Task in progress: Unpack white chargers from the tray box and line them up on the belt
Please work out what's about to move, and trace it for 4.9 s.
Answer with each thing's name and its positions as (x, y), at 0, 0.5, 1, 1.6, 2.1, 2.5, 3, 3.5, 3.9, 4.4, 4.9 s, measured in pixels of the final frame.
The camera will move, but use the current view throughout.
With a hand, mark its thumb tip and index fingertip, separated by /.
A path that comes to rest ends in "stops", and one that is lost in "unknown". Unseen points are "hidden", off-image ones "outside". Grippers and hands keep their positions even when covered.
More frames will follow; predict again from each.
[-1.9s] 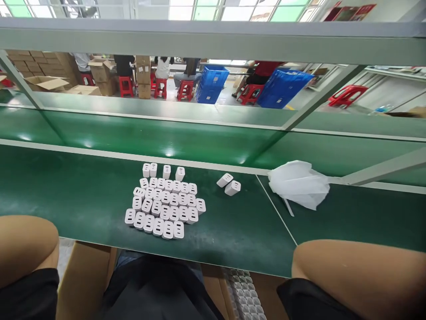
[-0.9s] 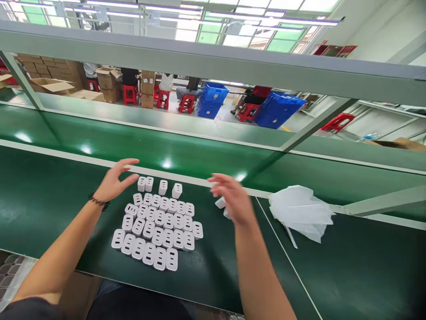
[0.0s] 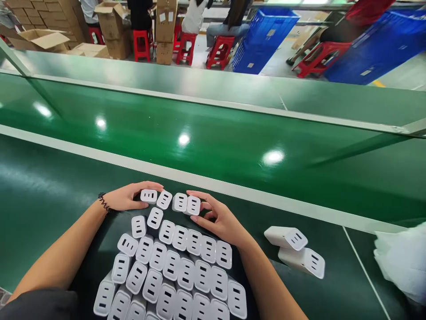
white charger: (148, 196) (156, 198) (156, 201) (155, 202) (155, 205) (156, 206) (156, 205) (157, 203) (157, 201) (156, 199) (161, 205)
white charger: (164, 200) (167, 202) (168, 204) (167, 205) (168, 209) (168, 209) (169, 209) (169, 208) (168, 206) (168, 205) (173, 208)
white charger: (180, 203) (178, 202) (180, 204) (180, 205) (180, 208) (180, 209) (181, 211) (189, 194) (234, 205) (237, 211) (237, 211)
white charger: (193, 205) (191, 205) (192, 207) (192, 210) (193, 213) (193, 215) (193, 214) (192, 212) (192, 212) (184, 211) (199, 204)
left hand: (150, 205)/(163, 189) (157, 210)/(165, 184) (161, 211)/(166, 196) (161, 210)/(166, 195) (161, 213)/(167, 198) (161, 213)/(168, 199) (161, 213)/(167, 198) (161, 213)/(168, 197) (160, 213)/(167, 196) (161, 212)/(168, 192) (171, 219)/(185, 197)
right hand: (192, 215)/(188, 194) (190, 215)/(186, 194) (190, 215)/(187, 198) (191, 218)/(189, 200) (191, 221)/(187, 202) (190, 224)/(186, 203) (190, 225)/(184, 199) (206, 202)/(191, 195) (226, 204)/(238, 206) (190, 218)/(183, 200) (197, 201)/(188, 196)

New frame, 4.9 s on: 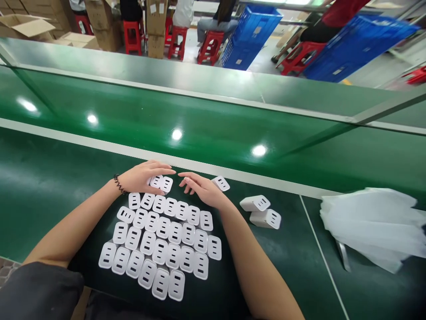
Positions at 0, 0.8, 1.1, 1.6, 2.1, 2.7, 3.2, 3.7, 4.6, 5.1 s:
white charger: (156, 182) (96, 164) stops
white charger: (166, 184) (106, 162) stops
white charger: (188, 181) (117, 160) stops
white charger: (134, 201) (134, 201) (135, 197) (136, 190) (137, 201) (139, 198) (139, 207) stops
white charger: (147, 201) (147, 201) (147, 201) (151, 195) (151, 192) (164, 183) (156, 184) (155, 181) (155, 178) (161, 192)
white charger: (159, 204) (159, 204) (159, 204) (159, 204) (159, 204) (159, 203) (157, 202) (162, 196) (173, 186) (177, 186)
left hand: (164, 193)/(176, 175) (126, 187)/(130, 169) (144, 200)/(137, 190) (142, 193)/(142, 178) (139, 198)/(153, 181) (154, 193)/(160, 176) (155, 187)/(155, 187) (159, 185)/(162, 177) (157, 167)/(159, 170) (149, 195)/(147, 178)
right hand: (186, 178)/(179, 176) (181, 188)/(174, 182) (158, 217)/(146, 206) (159, 214)/(150, 202) (162, 213)/(153, 191) (163, 205)/(155, 190) (171, 210)/(155, 212) (176, 202)/(161, 198) (171, 198)/(167, 177) (175, 197)/(160, 189)

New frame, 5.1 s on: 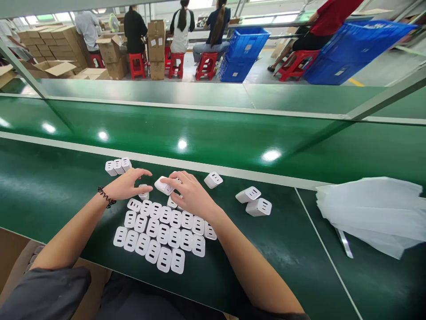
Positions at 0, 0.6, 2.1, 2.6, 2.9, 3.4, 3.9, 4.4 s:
white charger: (248, 195) (248, 195) (248, 195) (248, 195) (248, 195) (247, 197) (217, 180) (221, 174)
white charger: (259, 207) (259, 207) (259, 207) (259, 207) (259, 207) (253, 207) (222, 186) (226, 190)
white charger: (144, 193) (141, 188) (151, 181) (150, 181) stops
white charger: (164, 186) (153, 187) (159, 181) (159, 181) (161, 180) (159, 182) (157, 185) (157, 185)
white charger: (177, 182) (174, 181) (170, 182) (171, 181) (173, 181) (167, 184) (163, 188) (163, 188)
left hand: (153, 188)/(152, 176) (153, 195)/(157, 174) (162, 189)/(165, 176) (161, 189)/(164, 176) (161, 189)/(165, 175) (162, 190)/(165, 172) (125, 173)/(123, 155) (118, 176)/(116, 157)
right hand: (175, 189)/(163, 182) (177, 182)/(165, 174) (169, 189)/(165, 177) (169, 188)/(164, 176) (171, 185)/(169, 171) (238, 201)/(256, 180) (213, 184)/(216, 174) (217, 178)/(224, 176)

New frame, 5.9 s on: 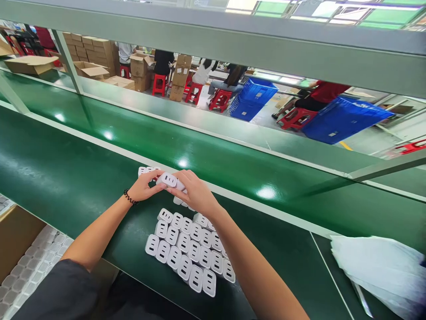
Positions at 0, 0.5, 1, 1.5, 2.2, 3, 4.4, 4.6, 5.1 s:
white charger: (162, 181) (171, 189) (175, 197) (127, 200) (101, 191) (101, 190) (102, 188) (99, 188) (108, 164)
white charger: (170, 180) (180, 194) (185, 202) (136, 203) (111, 194) (107, 194) (108, 193) (107, 193) (112, 168)
white charger: (179, 185) (188, 200) (192, 206) (156, 201) (125, 197) (120, 202) (116, 196) (116, 197) (116, 156)
left hand: (166, 184)/(169, 178) (167, 185)/(178, 186) (169, 194)/(183, 183) (136, 213)/(136, 183) (114, 204)/(99, 183) (113, 199)/(100, 181) (113, 203)/(97, 179) (124, 206)/(105, 177) (113, 167)/(111, 153)
right hand: (168, 188)/(169, 182) (171, 203)/(170, 176) (173, 207)/(170, 185) (131, 208)/(126, 191) (121, 208)/(110, 181) (125, 200)/(102, 189) (115, 209)/(117, 193) (129, 207)/(122, 185) (205, 190)/(201, 181)

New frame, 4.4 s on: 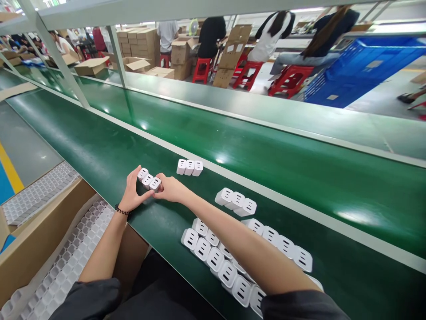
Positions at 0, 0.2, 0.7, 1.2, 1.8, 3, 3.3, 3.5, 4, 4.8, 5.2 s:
white charger: (143, 174) (141, 174) (148, 153) (144, 149) (140, 155) (141, 150) (141, 151) (141, 150) (142, 149) hidden hidden
white charger: (148, 180) (148, 180) (152, 157) (148, 152) (148, 151) (148, 151) (148, 152) (148, 151) (147, 151) hidden hidden
white charger: (155, 184) (155, 185) (155, 146) (180, 139) (178, 142) (153, 156) (153, 156) (154, 155) (151, 157) (146, 148) (140, 137)
left hand: (152, 190)/(140, 166) (162, 195)/(147, 165) (153, 156)/(152, 143) (149, 152)/(147, 145) (142, 160)/(141, 146) (142, 156)/(141, 144) (142, 156)/(143, 143) (143, 155)/(143, 143) (143, 154)/(143, 142) (139, 155)/(139, 139) (135, 153)/(135, 139)
right hand: (154, 196)/(155, 181) (168, 196)/(161, 175) (266, 194)/(259, 181) (252, 180)/(246, 172) (177, 145)/(176, 138) (154, 162)/(151, 145) (155, 162)/(151, 147) (154, 161)/(150, 147) (154, 160)/(151, 153) (144, 154)/(141, 145) (139, 141)/(136, 134)

